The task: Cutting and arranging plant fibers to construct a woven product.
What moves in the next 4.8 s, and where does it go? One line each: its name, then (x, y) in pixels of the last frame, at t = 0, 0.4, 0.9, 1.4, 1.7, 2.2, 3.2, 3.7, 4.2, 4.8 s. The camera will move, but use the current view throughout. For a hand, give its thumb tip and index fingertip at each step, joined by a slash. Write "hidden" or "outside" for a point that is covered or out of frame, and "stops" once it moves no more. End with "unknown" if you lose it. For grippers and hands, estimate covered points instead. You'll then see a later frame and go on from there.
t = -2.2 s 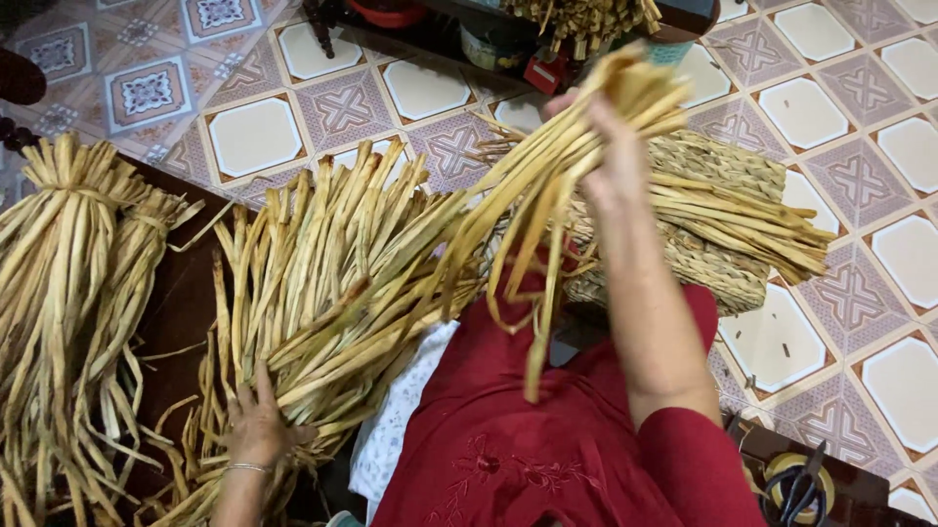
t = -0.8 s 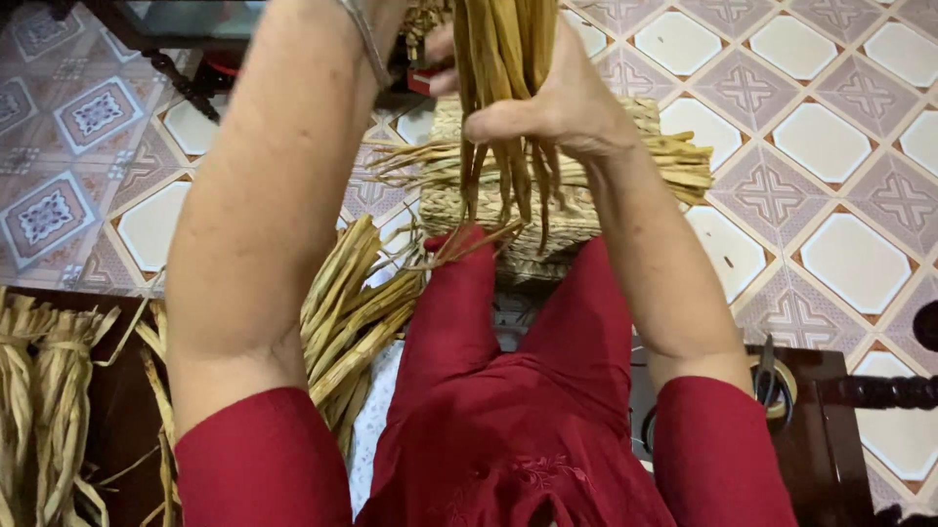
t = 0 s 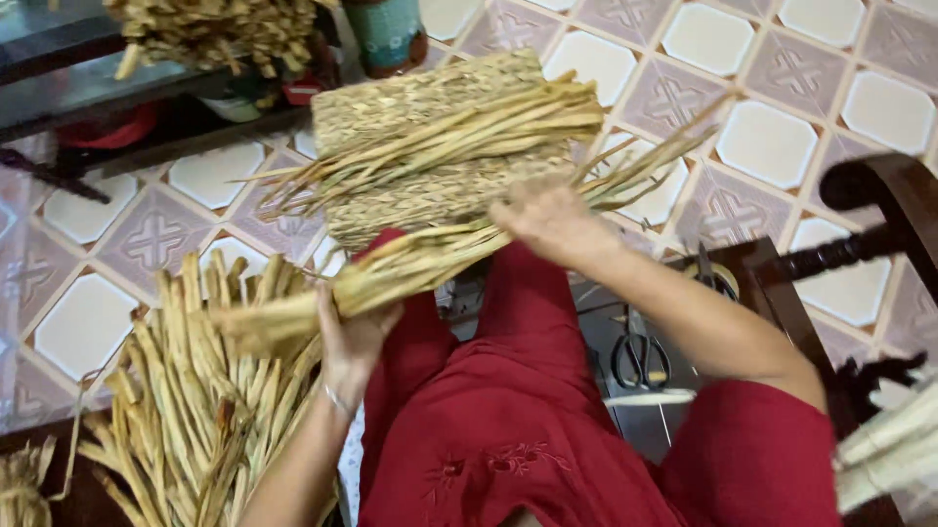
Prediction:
handful of dried stalks with bent tips: (447, 252) (454, 273) (460, 273) (460, 285) (458, 283) (474, 264) (443, 218) (431, 214) (427, 219) (430, 245)
black-handled scissors: (709, 275) (709, 275) (709, 275) (709, 275) (709, 275) (709, 275) (717, 281) (727, 297) (648, 291) (598, 253)
left hand: (314, 285)/(362, 267) (306, 341)/(423, 330) (524, 336)/(518, 264) (437, 338)/(426, 287) (487, 337)/(454, 238) (498, 274)/(495, 241) (460, 192)/(459, 209) (446, 178)/(444, 198) (444, 194)/(439, 213) (458, 231)/(451, 246)
right hand: (509, 210)/(507, 204) (504, 243)/(508, 241) (505, 249)/(510, 248) (515, 268)/(515, 264) (498, 267)/(500, 262) (549, 235)/(543, 207) (708, 313)/(729, 294) (720, 301)/(751, 287) (667, 303)/(613, 271) (590, 256)/(568, 231)

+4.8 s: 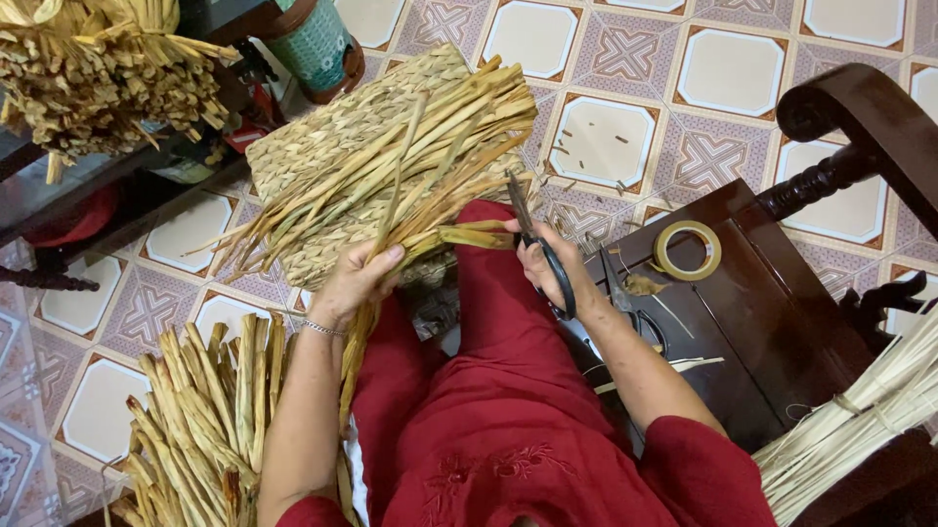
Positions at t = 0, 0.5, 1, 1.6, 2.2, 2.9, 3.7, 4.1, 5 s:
handful of dried stalks with bent tips: (374, 271) (387, 273) (404, 280) (409, 291) (413, 291) (365, 248) (249, 212) (217, 211) (178, 238)
black-handled scissors: (533, 246) (551, 241) (537, 248) (555, 231) (554, 239) (599, 233) (488, 302) (453, 306) (420, 262)
left hand: (398, 251)/(396, 267) (410, 269)/(416, 274) (425, 288)/(433, 274) (427, 302)/(434, 283) (426, 309)/(434, 288) (383, 221)/(393, 241) (261, 165)/(272, 179) (234, 146)/(250, 160) (198, 145)/(231, 137)
right hand: (528, 250)/(508, 227) (535, 248)/(543, 205) (524, 270)/(534, 218) (558, 235)/(538, 229) (557, 243)/(539, 240) (599, 228)/(577, 223) (509, 276)/(459, 298) (449, 300)/(435, 292) (414, 286)/(427, 224)

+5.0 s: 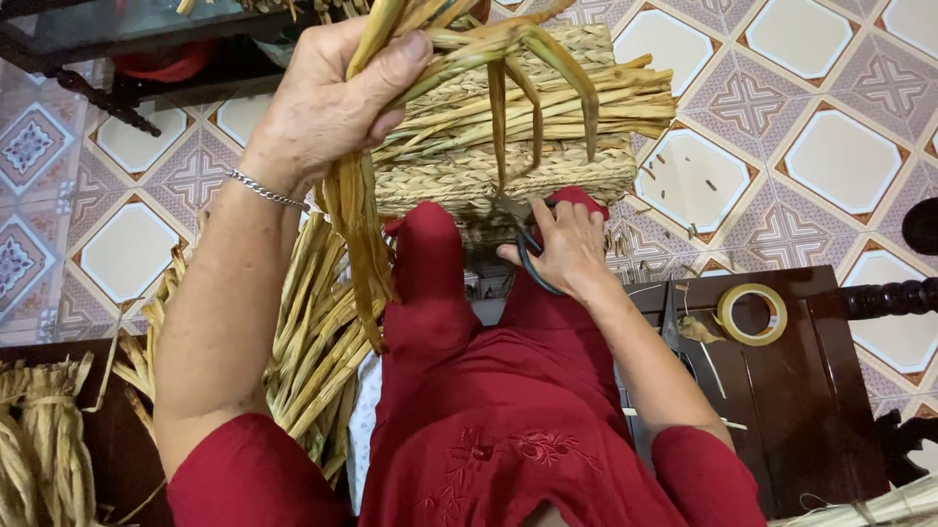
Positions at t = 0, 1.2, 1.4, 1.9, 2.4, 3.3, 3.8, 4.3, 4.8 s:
handful of dried stalks with bent tips: (356, 132) hidden hidden hidden (446, 149) (476, 145) (470, 143) (478, 130) (485, 143)
small bunch of straight dried stalks: (513, 114) (513, 114) (513, 114) (513, 114) (513, 114) (513, 114) (484, 132) (484, 122) (496, 138)
black-handled scissors: (525, 234) (742, 307) (748, 312) (749, 325) stops
right hand: (501, 255)/(533, 199) (728, 329)/(759, 308) (731, 332)/(757, 314) (636, 266)/(686, 203) (448, 270)/(430, 210) (589, 107)/(560, 88) (588, 130)/(570, 98) (592, 147)/(600, 61) (758, 56)/(724, 51)

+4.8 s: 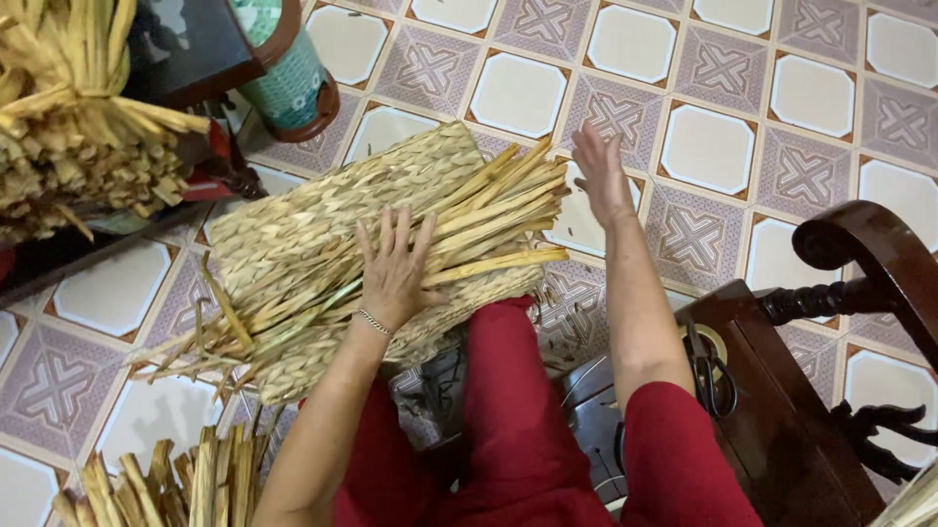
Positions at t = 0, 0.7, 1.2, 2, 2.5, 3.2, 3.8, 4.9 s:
handful of dried stalks with bent tips: (381, 271) (384, 256) (377, 257) (324, 325) stops
small bunch of straight dried stalks: (388, 278) (389, 263) (385, 260) (336, 323) stops
handful of long kinked dried stalks: hidden hidden hidden hidden hidden (205, 476) (239, 509) (273, 494)
left hand: (442, 300)/(430, 211) (452, 239)/(448, 190) (442, 249)/(459, 192) (196, 487)/(186, 481) outside (216, 517)/(218, 516) outside/(228, 507) outside/(242, 526)
right hand: (616, 132)/(583, 119) (600, 153)/(554, 141) (571, 157)/(538, 150) (424, 293)/(415, 291) (336, 453)/(327, 453) (315, 475)/(303, 463) (257, 496)/(243, 484) (263, 432)/(254, 448)

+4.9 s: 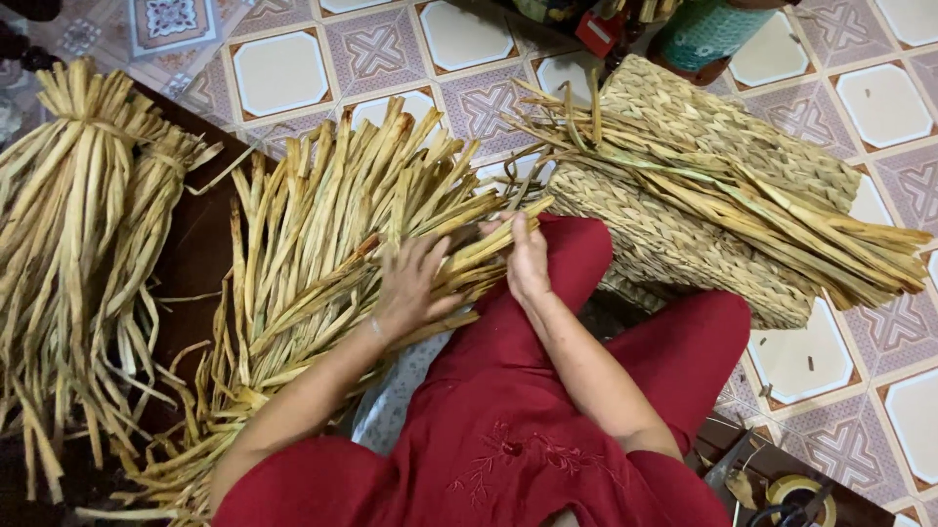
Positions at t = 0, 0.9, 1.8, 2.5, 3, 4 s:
handful of long kinked dried stalks: (476, 252) (735, 267) (499, 279) (724, 290) (587, 296) (525, 270)
left hand: (458, 299)/(451, 244) (398, 275)/(370, 239) (457, 266)/(454, 261) (331, 265)/(315, 258) (365, 204)/(356, 204) (537, 185)/(546, 203)
right hand: (522, 214)/(499, 216) (926, 147)/(914, 162) (507, 211)/(493, 206) (902, 193)/(875, 213) (600, 199)/(591, 209) (539, 212)/(533, 194)

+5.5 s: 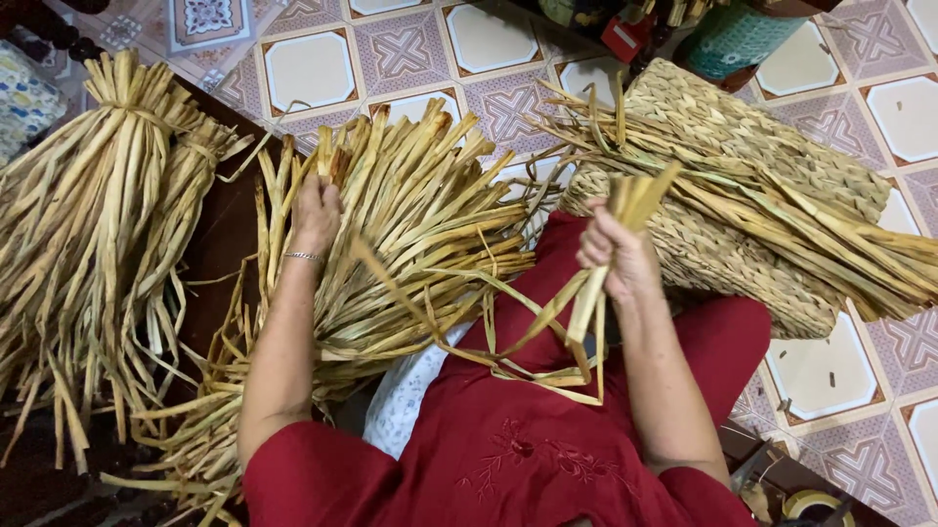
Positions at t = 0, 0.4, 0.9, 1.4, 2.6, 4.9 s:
handful of long kinked dried stalks: (591, 285) (624, 289) (726, 313) (563, 275) (526, 248) (753, 303)
large fanned bundle of dried stalks: (352, 271) (352, 271) (352, 271) (352, 271) (356, 243) (304, 220)
left hand: (331, 187)/(331, 189) (385, 226)/(387, 210) (486, 225)/(481, 204) (486, 193)/(480, 191) (400, 339)/(356, 247) (454, 193)/(449, 191)
right hand: (598, 206)/(592, 205) (652, 193)/(647, 196) (789, 211)/(777, 218) (571, 207)/(567, 204) (548, 171)/(535, 170) (884, 217)/(907, 193)

